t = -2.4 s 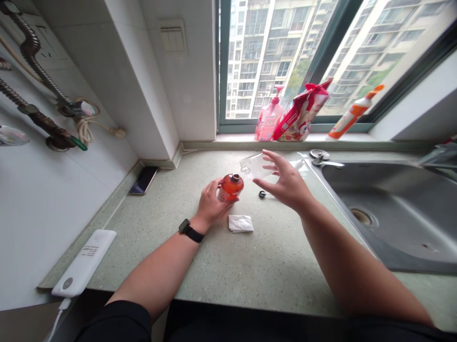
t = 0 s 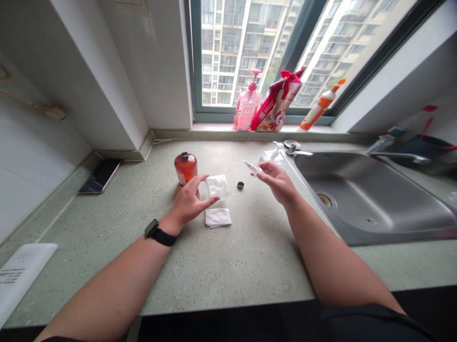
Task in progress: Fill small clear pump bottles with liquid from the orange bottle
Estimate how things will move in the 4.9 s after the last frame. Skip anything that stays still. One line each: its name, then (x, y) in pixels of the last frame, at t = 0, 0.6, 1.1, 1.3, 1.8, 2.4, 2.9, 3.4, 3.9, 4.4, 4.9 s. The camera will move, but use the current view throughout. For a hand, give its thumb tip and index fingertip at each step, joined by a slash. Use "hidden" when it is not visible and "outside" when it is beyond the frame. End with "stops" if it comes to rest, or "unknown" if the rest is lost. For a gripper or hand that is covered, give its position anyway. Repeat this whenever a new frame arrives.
clear square bottle: (216, 187) (216, 190) (216, 195) (216, 197) (221, 203) (231, 223) (226, 213) (224, 194) (226, 198) (226, 197) (220, 201)
white pump head with tube: (256, 170) (247, 177) (233, 189) (231, 190) (231, 190) (235, 200) (232, 194) (228, 186) (230, 190) (231, 191) (232, 195)
left hand: (218, 197)/(210, 178) (222, 202)/(213, 178) (225, 208)/(218, 180) (226, 209)/(219, 181) (227, 211)/(222, 187) (224, 216)/(237, 204) (228, 209)/(231, 194) (227, 203)/(216, 182) (229, 207)/(219, 185) (229, 208)/(220, 185) (232, 214)/(222, 186)
right hand: (256, 175)/(256, 170) (247, 179)/(246, 177) (231, 195)/(229, 186) (229, 196)/(226, 182) (232, 196)/(229, 173) (238, 202)/(224, 182) (236, 198)/(228, 180) (237, 194)/(233, 170) (240, 195)/(235, 171) (235, 196)/(228, 179) (227, 200)/(232, 196)

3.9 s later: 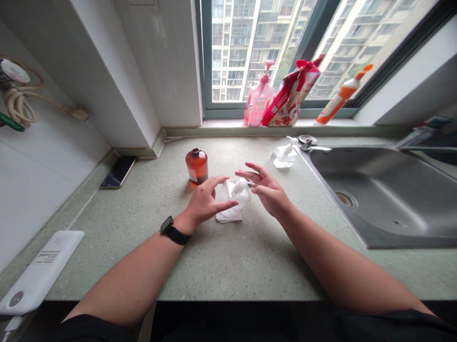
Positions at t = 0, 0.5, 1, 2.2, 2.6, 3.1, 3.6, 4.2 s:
clear square bottle: (236, 194) (237, 193) (230, 197) (148, 165) stops
white pump head with tube: (241, 186) (242, 186) (243, 190) (144, 160) stops
clear square bottle: (283, 158) (283, 158) (283, 158) (283, 158) (283, 158) (286, 155) (282, 154) (232, 185)
white pump head with tube: (291, 143) (291, 143) (291, 143) (291, 143) (291, 143) (291, 142) (294, 139) (232, 171)
left hand: (240, 203)/(229, 180) (240, 204)/(231, 181) (242, 210)/(233, 182) (157, 168)/(138, 164) (155, 156)/(126, 144) (228, 192)/(227, 191) (227, 192)/(228, 190) (234, 197)/(226, 173)
right hand: (251, 191)/(245, 166) (246, 191)/(238, 174) (238, 196)/(243, 192) (255, 173)/(254, 169) (262, 169)/(263, 163) (276, 158)/(297, 151) (278, 155)/(291, 152) (235, 194)/(235, 176)

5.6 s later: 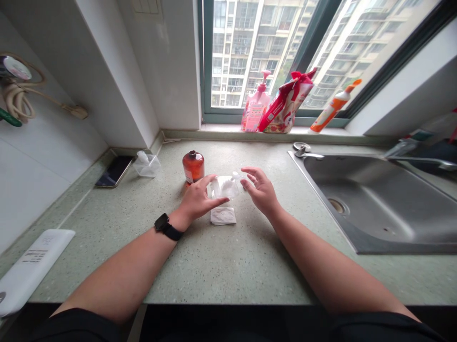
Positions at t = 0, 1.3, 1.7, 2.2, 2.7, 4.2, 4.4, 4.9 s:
white pump head with tube: (236, 179) (229, 176) (236, 185) (252, 177) (251, 180) (271, 186) stops
right hand: (240, 181)/(239, 173) (240, 181)/(240, 173) (227, 195)/(225, 184) (244, 183)/(246, 167) (245, 185)/(246, 178) (266, 188)/(262, 188) stops

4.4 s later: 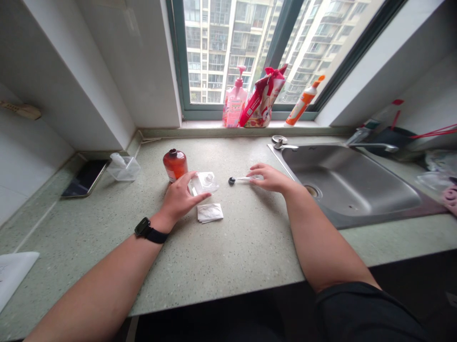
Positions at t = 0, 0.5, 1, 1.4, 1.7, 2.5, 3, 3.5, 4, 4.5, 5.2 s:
orange bottle: (176, 166) (176, 166) (176, 166) (176, 166) (176, 166) (183, 169) (193, 174) (190, 170) (193, 173) (196, 175) (200, 177)
clear square bottle: (203, 184) (203, 184) (205, 185) (212, 186) (215, 183) (226, 166) (227, 139) (222, 159) (226, 160) (229, 161) (232, 160)
left hand: (210, 194)/(198, 176) (210, 194)/(198, 176) (211, 195)/(199, 176) (215, 201)/(203, 175) (190, 180)/(177, 160) (190, 182)/(177, 170) (200, 188)/(187, 169) (197, 184)/(183, 163) (199, 185)/(186, 164) (203, 189)/(190, 165) (208, 192)/(195, 169)
right hand: (249, 182)/(246, 181) (249, 184)/(245, 180) (230, 184)/(228, 163) (210, 201)/(211, 178) (213, 196)/(214, 176) (223, 177)/(226, 161) (223, 151)/(228, 131) (222, 172)/(222, 150) (225, 173)/(223, 152) (228, 173)/(223, 152) (232, 171)/(227, 149)

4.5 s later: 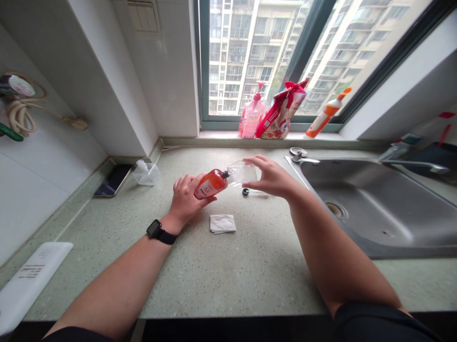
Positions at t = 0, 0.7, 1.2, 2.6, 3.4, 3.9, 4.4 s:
right hand: (243, 185)/(239, 163) (247, 184)/(243, 161) (248, 183)/(242, 161) (249, 181)/(242, 158) stops

